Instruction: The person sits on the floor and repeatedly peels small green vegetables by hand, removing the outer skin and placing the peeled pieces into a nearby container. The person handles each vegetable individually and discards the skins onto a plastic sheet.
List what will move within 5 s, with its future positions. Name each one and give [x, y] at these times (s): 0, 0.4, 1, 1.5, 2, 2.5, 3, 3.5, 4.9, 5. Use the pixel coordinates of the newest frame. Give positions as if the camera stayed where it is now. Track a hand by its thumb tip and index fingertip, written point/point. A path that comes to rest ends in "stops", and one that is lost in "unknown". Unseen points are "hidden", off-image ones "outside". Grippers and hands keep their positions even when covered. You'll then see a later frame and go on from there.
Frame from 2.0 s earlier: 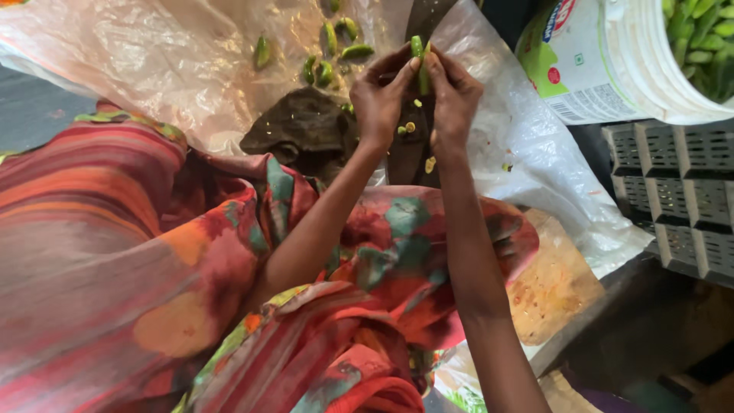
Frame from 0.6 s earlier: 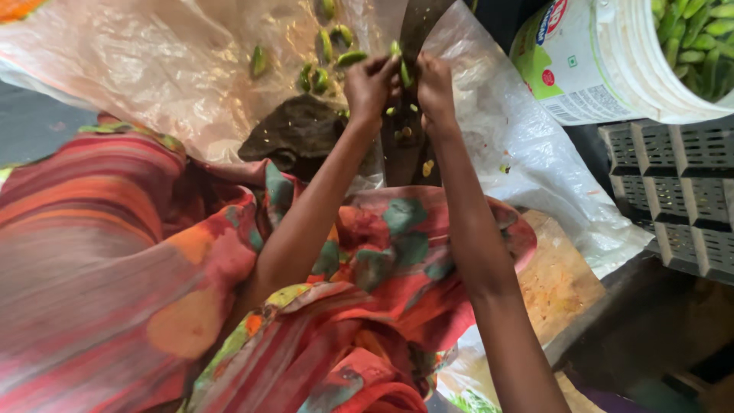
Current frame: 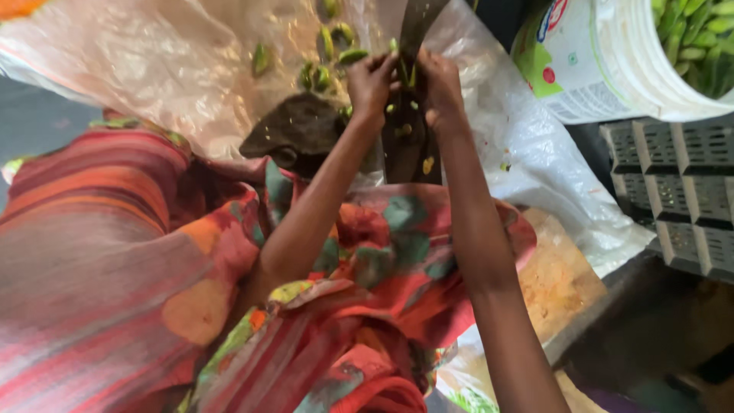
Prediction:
small green gourd: [405, 69] [461, 47] [406, 86] [423, 81] [427, 74] [414, 80] [420, 60] [418, 86] [426, 99] [425, 101]
left hand: [392, 65]/[396, 67] [363, 21]/[359, 14] [402, 87]/[405, 82] [418, 76]/[417, 63] [419, 61]/[421, 51] [399, 63]/[403, 64] [406, 51]/[410, 49] [414, 110]/[410, 102] [348, 60]/[351, 43] [354, 66]/[358, 50]
right hand: [421, 59]/[408, 66] [455, 47]/[453, 39] [410, 105]/[414, 93] [431, 74]/[432, 60] [440, 66]/[439, 56] [430, 58]/[418, 61] [434, 52]/[429, 46] [440, 83]/[421, 84] [431, 100]/[441, 87] [423, 94]/[437, 77]

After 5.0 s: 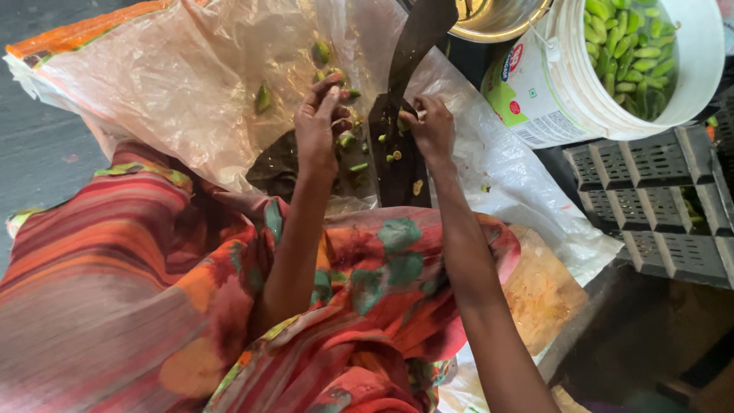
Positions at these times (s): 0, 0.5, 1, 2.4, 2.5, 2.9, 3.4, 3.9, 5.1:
small green gourd: [404, 122] [420, 102] [399, 107] [390, 96] [391, 81] [379, 104] [447, 129] hidden hidden
small green gourd: [351, 94] [351, 94] [351, 94] [351, 94] [351, 94] [351, 94] [351, 94] [351, 94] [416, 104]
left hand: [334, 93]/[337, 79] [337, 107]/[340, 96] [392, 107]/[388, 98] [387, 104]/[387, 100] [387, 97]/[387, 92] [375, 111]/[372, 110] [333, 122]/[331, 119] [334, 97]/[337, 83] [393, 102]/[395, 89]
right hand: [402, 116]/[414, 100] [419, 103]/[423, 89] [402, 112]/[404, 95] [406, 96]/[397, 93] [405, 87]/[400, 80] [409, 100]/[402, 102] [499, 119]/[478, 109] [506, 104]/[503, 89] [424, 99]/[419, 89]

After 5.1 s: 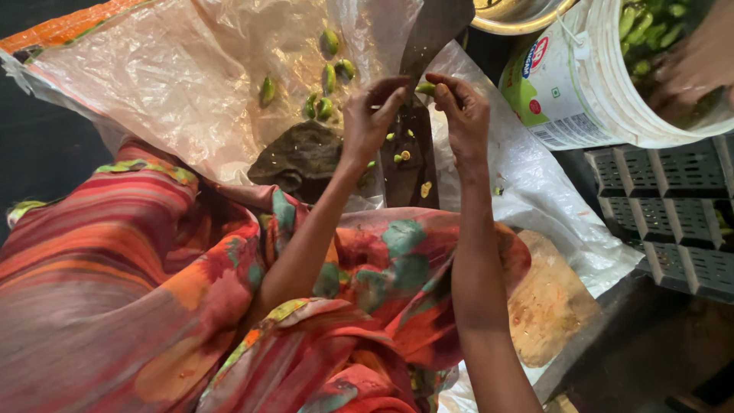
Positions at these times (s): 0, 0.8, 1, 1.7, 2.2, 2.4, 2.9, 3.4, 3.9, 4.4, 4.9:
small green gourd: [425, 88] [420, 101] [435, 88] [436, 95] [415, 99] [413, 94] [415, 77] [401, 94] [398, 81] [407, 92] [412, 82]
left hand: [404, 89]/[406, 77] [391, 116]/[392, 111] [391, 99]/[395, 91] [386, 96]/[389, 93] [405, 102]/[406, 93] [407, 98]/[405, 81] [412, 79]/[407, 62] [391, 91]/[395, 84] [391, 87]/[391, 83] [400, 94]/[403, 89] [408, 85]/[408, 74]
right hand: [436, 87]/[431, 76] [416, 108]/[419, 93] [439, 89]/[447, 68] [423, 84]/[431, 82] [424, 98]/[422, 86] [413, 101]/[415, 80] [429, 81]/[427, 65] [413, 90]/[406, 85] [407, 84]/[398, 83] [412, 101]/[416, 80] [418, 89]/[422, 70]

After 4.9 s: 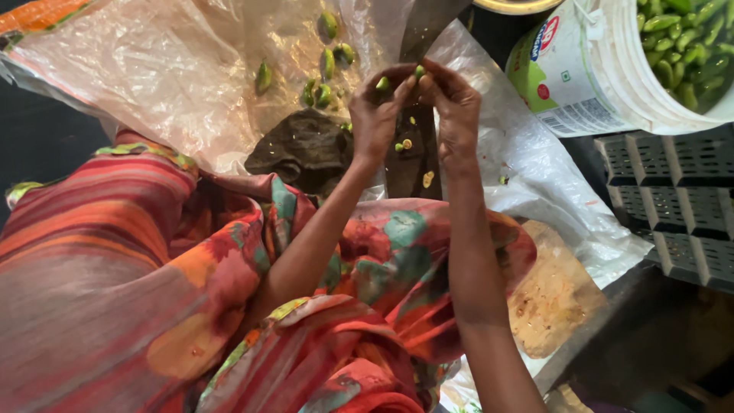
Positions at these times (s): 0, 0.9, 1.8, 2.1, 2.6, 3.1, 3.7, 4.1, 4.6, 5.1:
small green gourd: [417, 76] [388, 102] [430, 86] [425, 74] [425, 72] [407, 92] [458, 105] [450, 106] [442, 119] [511, 44]
small green gourd: [322, 96] [322, 96] [322, 96] [322, 96] [322, 96] [322, 96] [322, 96] [322, 96] [322, 96] [351, 99]
left hand: [413, 80]/[414, 68] [408, 94]/[409, 91] [396, 86]/[399, 72] [414, 83]/[414, 71] [416, 70]/[416, 58] [395, 81]/[397, 77] [392, 110]/[388, 106] [399, 129]/[396, 119] [419, 124]/[408, 115] [348, 107]/[339, 93]
right hand: [422, 83]/[427, 63] [444, 87]/[430, 88] [425, 92]/[430, 78] [423, 87]/[427, 64] [430, 70]/[432, 55] [415, 74]/[409, 77] [456, 84]/[459, 78] [447, 89]/[453, 79] [463, 98]/[453, 95] [583, 68]/[548, 36]

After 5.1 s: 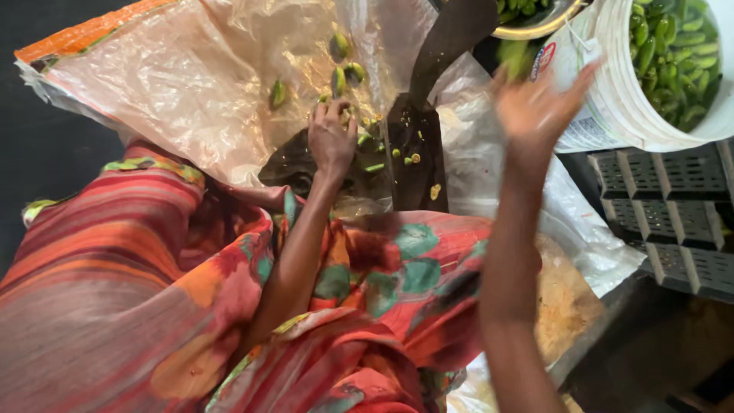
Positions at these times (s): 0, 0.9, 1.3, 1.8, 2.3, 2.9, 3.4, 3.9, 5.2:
small green gourd: [358, 111] [404, 114] [438, 90] [439, 75] [434, 88] [432, 85] [420, 99] [420, 101] [413, 105]
left hand: [352, 118]/[344, 104] [403, 129]/[393, 89] [405, 95]/[406, 79] [420, 90]/[422, 79] [379, 100]/[378, 92] [419, 87]/[420, 77] [390, 104]/[389, 96] [410, 107]/[406, 94] [397, 102]/[401, 94]
right hand: [587, 82]/[552, 50] [422, 118]/[427, 98] [453, 92]/[454, 73] [440, 83]/[448, 62] [432, 87]/[433, 80] [433, 91]/[435, 74] [428, 94]/[419, 85] [422, 115]/[424, 91] [430, 99]/[418, 94]

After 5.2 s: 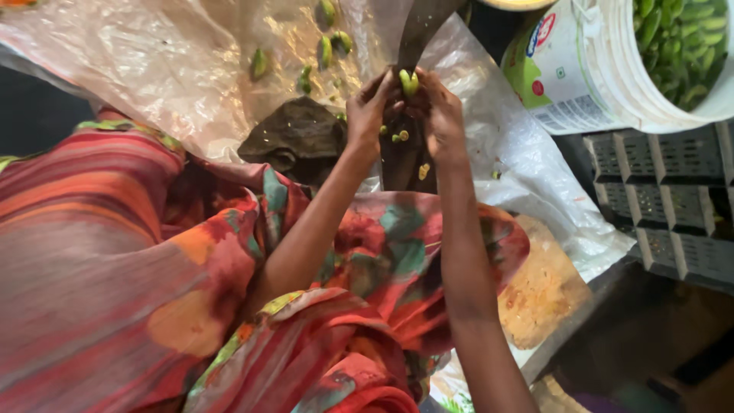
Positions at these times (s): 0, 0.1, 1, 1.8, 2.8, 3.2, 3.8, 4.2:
small green gourd: [408, 83] [410, 85] [420, 75] [402, 84] [413, 90] [407, 97] [416, 77] [418, 64]
left hand: [392, 79]/[396, 71] [397, 84]/[401, 74] [410, 80]/[412, 72] [395, 76]/[395, 68] [406, 94]/[403, 76] [369, 68]/[390, 63] [377, 69]/[382, 52] [413, 63]/[413, 52]
right hand: [427, 76]/[414, 71] [424, 84]/[413, 77] [419, 86]/[423, 62] [410, 71]/[405, 67] [429, 83]/[424, 78] [406, 93]/[407, 90] [418, 84]/[423, 61] [424, 66]/[426, 50]

